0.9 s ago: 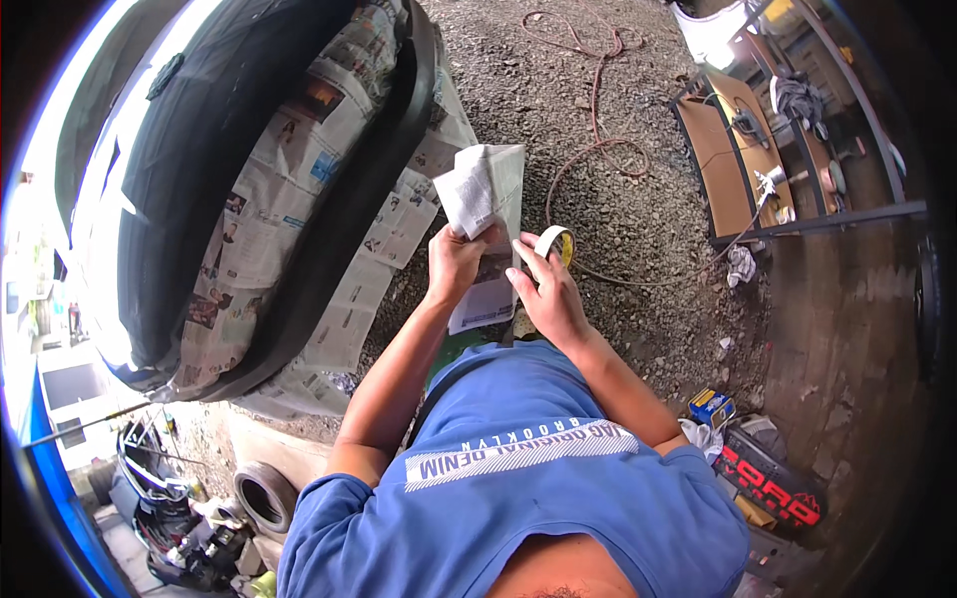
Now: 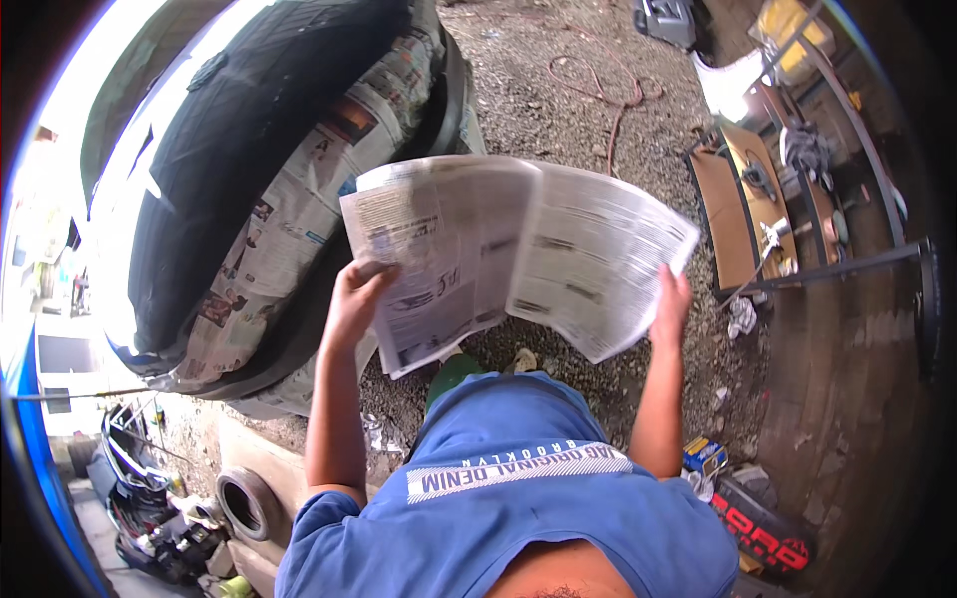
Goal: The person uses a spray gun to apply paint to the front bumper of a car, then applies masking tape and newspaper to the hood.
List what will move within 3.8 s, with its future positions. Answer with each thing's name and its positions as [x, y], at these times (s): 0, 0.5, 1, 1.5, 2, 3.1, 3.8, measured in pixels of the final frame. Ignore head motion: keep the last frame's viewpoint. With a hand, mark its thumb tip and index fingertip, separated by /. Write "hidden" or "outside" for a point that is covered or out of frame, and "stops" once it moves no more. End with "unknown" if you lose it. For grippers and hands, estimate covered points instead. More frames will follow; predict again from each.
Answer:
folded stack of newspapers: [437, 257] [344, 186] [124, 137] [128, 155] [129, 166] stops
single newspaper sheet: [598, 260] [621, 245] [553, 247] [430, 226] [482, 156] [289, 260] [238, 239]
roll of masking tape: hidden hidden [716, 145] [477, 43] [459, 24] [441, 289] [222, 137]
left hand: [398, 273]/[403, 264] [246, 203]/[249, 189] [110, 179]/[108, 180] [109, 160]/[117, 160] [358, 240]/[366, 212] [216, 162]/[204, 146] [222, 154]/[214, 148]
right hand: [663, 266]/[656, 261] [799, 267]/[797, 261] [716, 164]/[727, 162] [456, 95]/[482, 83] [469, 49]/[477, 44] [437, 274]/[442, 270] [234, 150]/[225, 149]

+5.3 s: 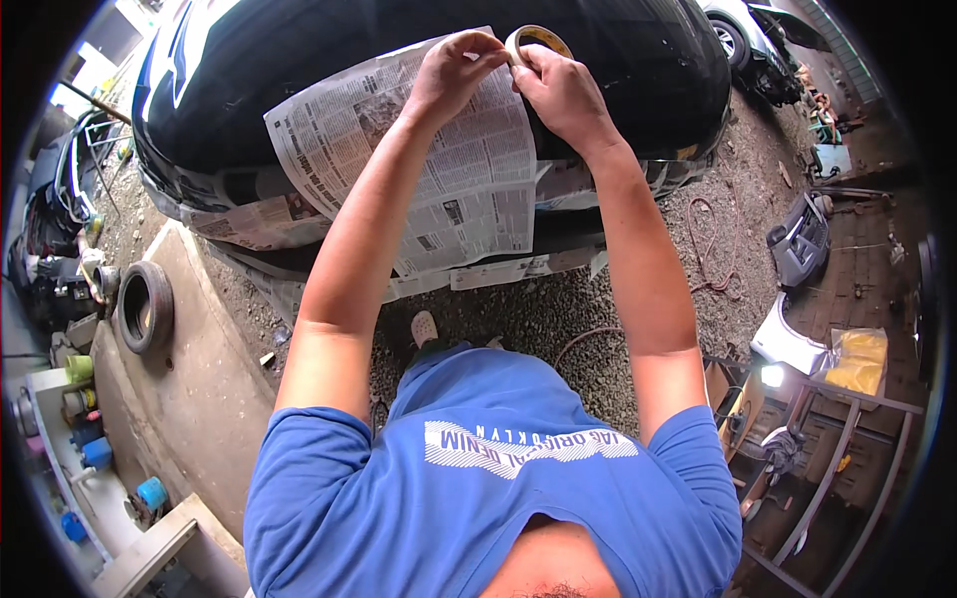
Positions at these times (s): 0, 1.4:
roll of masking tape: [538, 51] [520, 73]
right hand: [520, 67]/[521, 64] [500, 89]/[505, 84]

